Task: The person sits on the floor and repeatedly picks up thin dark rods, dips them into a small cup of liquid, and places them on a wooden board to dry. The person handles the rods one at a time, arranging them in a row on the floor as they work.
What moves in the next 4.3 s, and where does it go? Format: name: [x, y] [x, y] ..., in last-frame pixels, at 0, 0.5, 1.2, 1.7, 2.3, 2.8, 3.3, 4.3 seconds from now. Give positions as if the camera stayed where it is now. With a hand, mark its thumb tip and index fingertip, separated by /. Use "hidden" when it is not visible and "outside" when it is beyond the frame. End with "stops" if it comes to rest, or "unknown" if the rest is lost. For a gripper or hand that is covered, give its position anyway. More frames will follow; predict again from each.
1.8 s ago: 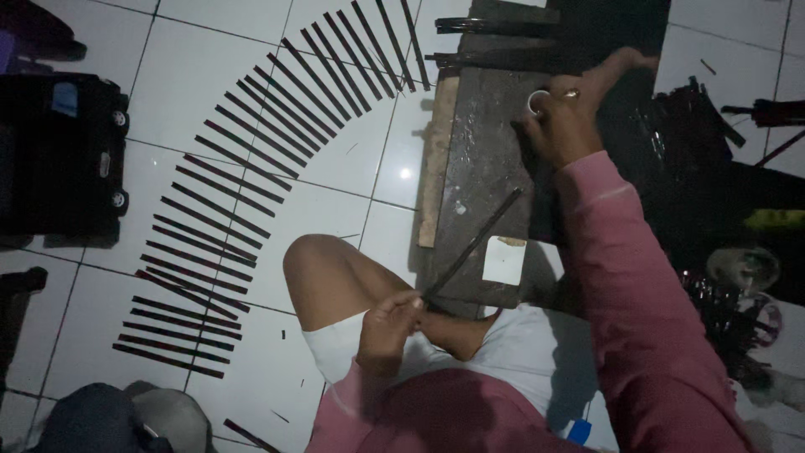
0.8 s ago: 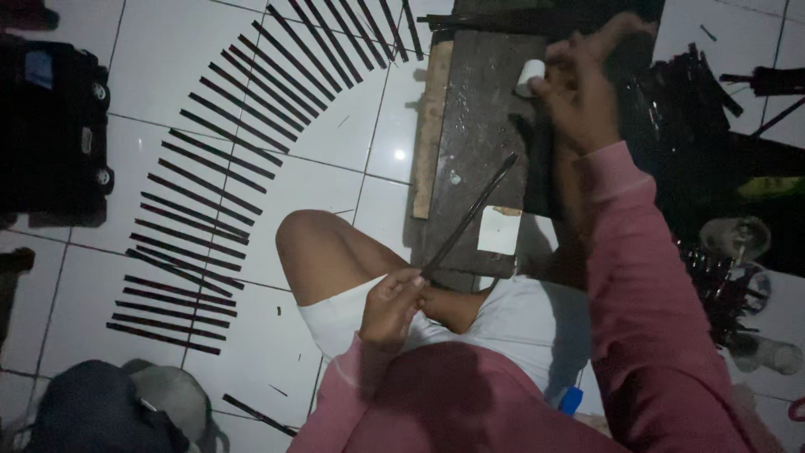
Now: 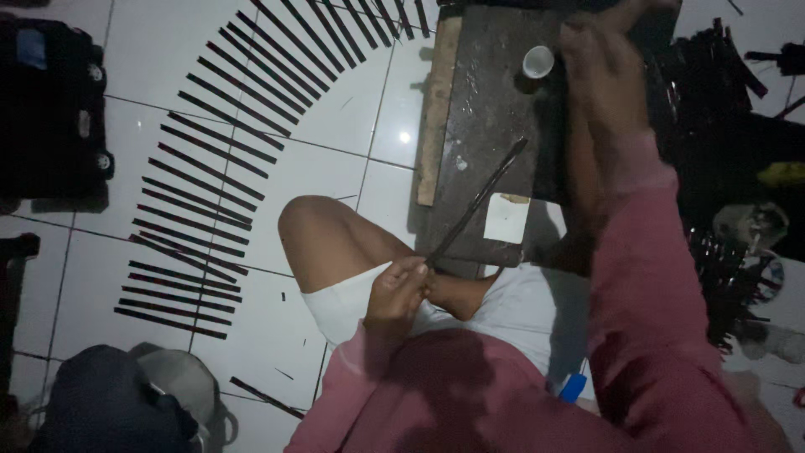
thin dark rod: [477, 203] [474, 204] [480, 203] [486, 200] [487, 197] [439, 171] [367, 109] hidden
left hand: [419, 270]/[428, 266] [417, 271]/[426, 271] [422, 272]/[432, 274] [427, 275]/[439, 275] [416, 270]/[439, 273] [370, 234]/[372, 231] [349, 163]/[338, 164] [416, 15]/[431, 0]
right hand: [589, 48]/[578, 32] [534, 156]/[523, 146] [511, 190]/[501, 180] [468, 256]/[458, 240] [446, 288]/[435, 266] [533, 213]/[526, 194] [560, 221]/[559, 205] [566, 243]/[564, 224]

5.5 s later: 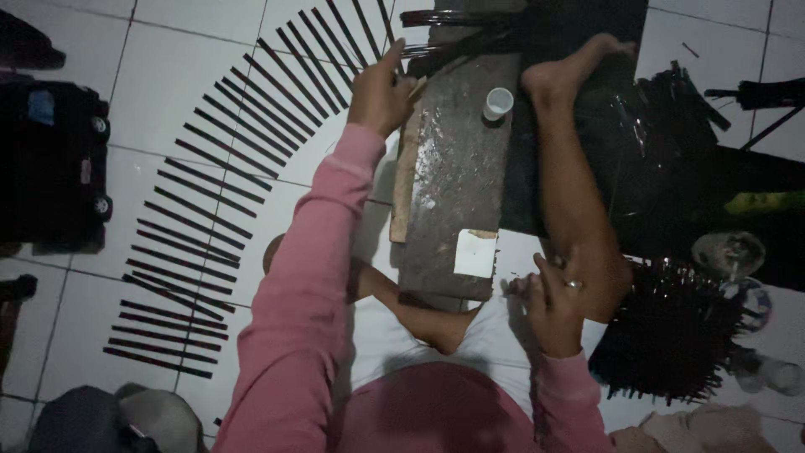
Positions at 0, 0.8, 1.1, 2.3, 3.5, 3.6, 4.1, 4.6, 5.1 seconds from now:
thin dark rod: hidden [454, 207] [453, 237] [460, 227] [456, 230] [459, 226] [460, 225] [421, 219] [364, 157]
left hand: [410, 80]/[402, 48] [390, 255]/[398, 252] [393, 307]/[397, 302] [407, 310]/[413, 304] [406, 311]/[420, 313] [407, 310]/[421, 309] [405, 307]/[423, 304] [368, 293]/[374, 285] [345, 200]/[351, 207]
right hand: [536, 280]/[538, 259] [541, 260]/[544, 239] [525, 171]/[533, 142] [516, 121]/[525, 120] [446, 293]/[435, 272] [433, 304]/[424, 281] [425, 316]/[417, 297] [501, 244]/[499, 224] [530, 257]/[530, 240]

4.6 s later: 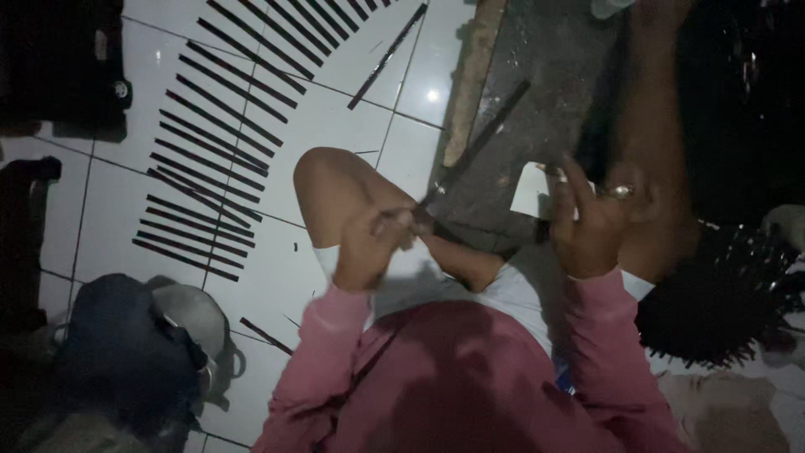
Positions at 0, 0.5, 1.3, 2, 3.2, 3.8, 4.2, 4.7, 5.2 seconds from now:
small white plastic cup: [611, 5] [611, 5] [611, 5] [611, 5] outside stops
thin dark rod: [475, 143] [410, 63] stops
thin dark rod: hidden hidden hidden [524, 118] [509, 148] [501, 154] [506, 150] [507, 145] [511, 141]
left hand: [406, 219]/[412, 211] [383, 114]/[389, 123] outside [434, 175]/[440, 171] [442, 233]/[447, 220] [437, 227]/[444, 225] [440, 227]/[447, 224] [440, 226]/[458, 229] [433, 239]/[450, 222]
right hand: [561, 183]/[564, 160] [589, 203]/[593, 183] [582, 207]/[592, 182] [599, 186]/[613, 159] [606, 14]/outside [577, 100]/[566, 97] [515, 168]/[507, 142] [474, 227]/[465, 203] [462, 240]/[454, 218]

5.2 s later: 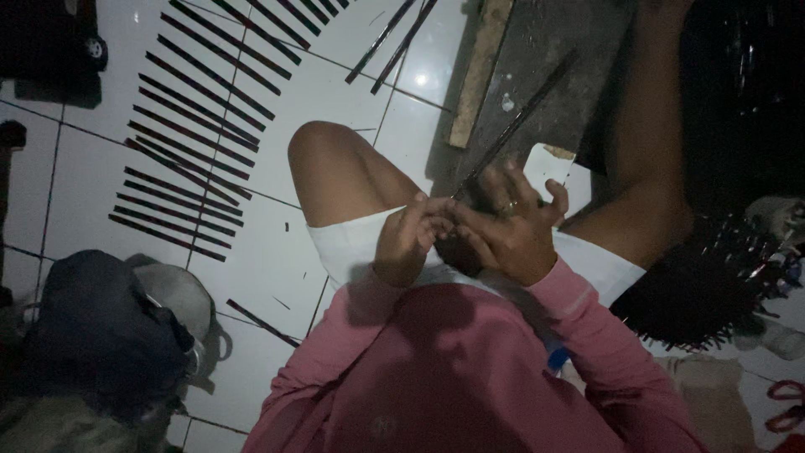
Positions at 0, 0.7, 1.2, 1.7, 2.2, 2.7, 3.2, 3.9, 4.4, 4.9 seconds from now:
thin dark rod: [516, 123] [508, 135] [441, 58] [433, 37] [426, 43] hidden hidden hidden hidden [432, 37]
left hand: [431, 221]/[449, 205] [441, 208]/[445, 203] [372, 129]/[381, 117] [416, 93]/[422, 94] [395, 118]/[395, 124] outside outside outside outside outside
right hand: [461, 223]/[453, 201] [579, 84]/[575, 62] [628, 119]/[635, 88] [621, 158]/[623, 138] [607, 158]/[604, 140] [593, 171]/[593, 151] [582, 193]/[586, 171] [572, 197]/[574, 174] [559, 203]/[565, 178] [551, 198]/[557, 171]

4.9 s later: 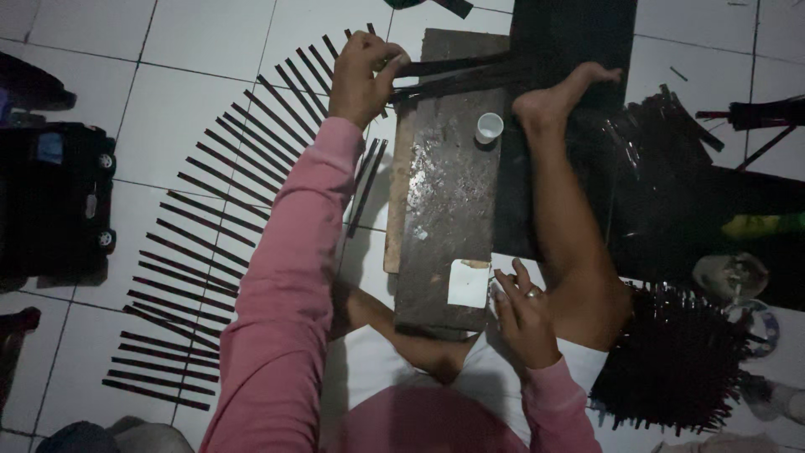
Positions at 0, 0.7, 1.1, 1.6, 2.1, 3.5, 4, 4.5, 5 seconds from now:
thin dark rod: hidden hidden [461, 38] [434, 246] [426, 265] [422, 266] [419, 272] [412, 274] [402, 280]
bunch of dark rods: [455, 76] [462, 79] [442, 91] stops
left hand: [401, 61]/[398, 55] [406, 79]/[402, 79] [409, 58]/[404, 57] [376, 291]/[382, 289] [389, 329]/[392, 318] [393, 329]/[399, 315] [397, 334]/[401, 320] [395, 330]/[407, 337] [399, 330]/[414, 334]
right hand: [500, 295]/[498, 271] [506, 292]/[508, 268] [507, 288]/[509, 261] [531, 270]/[537, 243] [503, 156]/[507, 127] [489, 143]/[513, 105] [496, 217]/[492, 207] [458, 282]/[450, 259] [433, 322]/[424, 297]

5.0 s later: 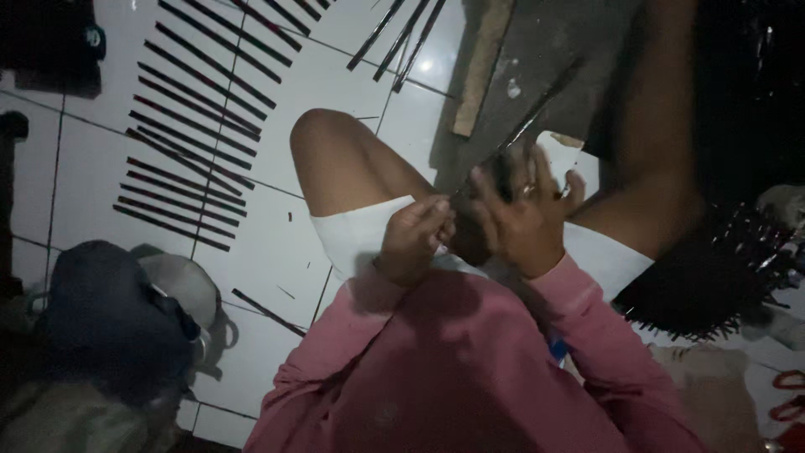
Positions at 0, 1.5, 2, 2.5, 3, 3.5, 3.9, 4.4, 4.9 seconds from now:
thin dark rod: [518, 128] [307, 171] [256, 293] [254, 289] [254, 289] [254, 289] hidden hidden hidden
left hand: [441, 205]/[455, 212] [323, 237]/[327, 229] [321, 322]/[330, 322] [331, 328]/[331, 322] [420, 19]/outside outside outside outside [433, 132]/[432, 121]
right hand: [480, 203]/[477, 174] [612, 110]/[620, 80] unknown

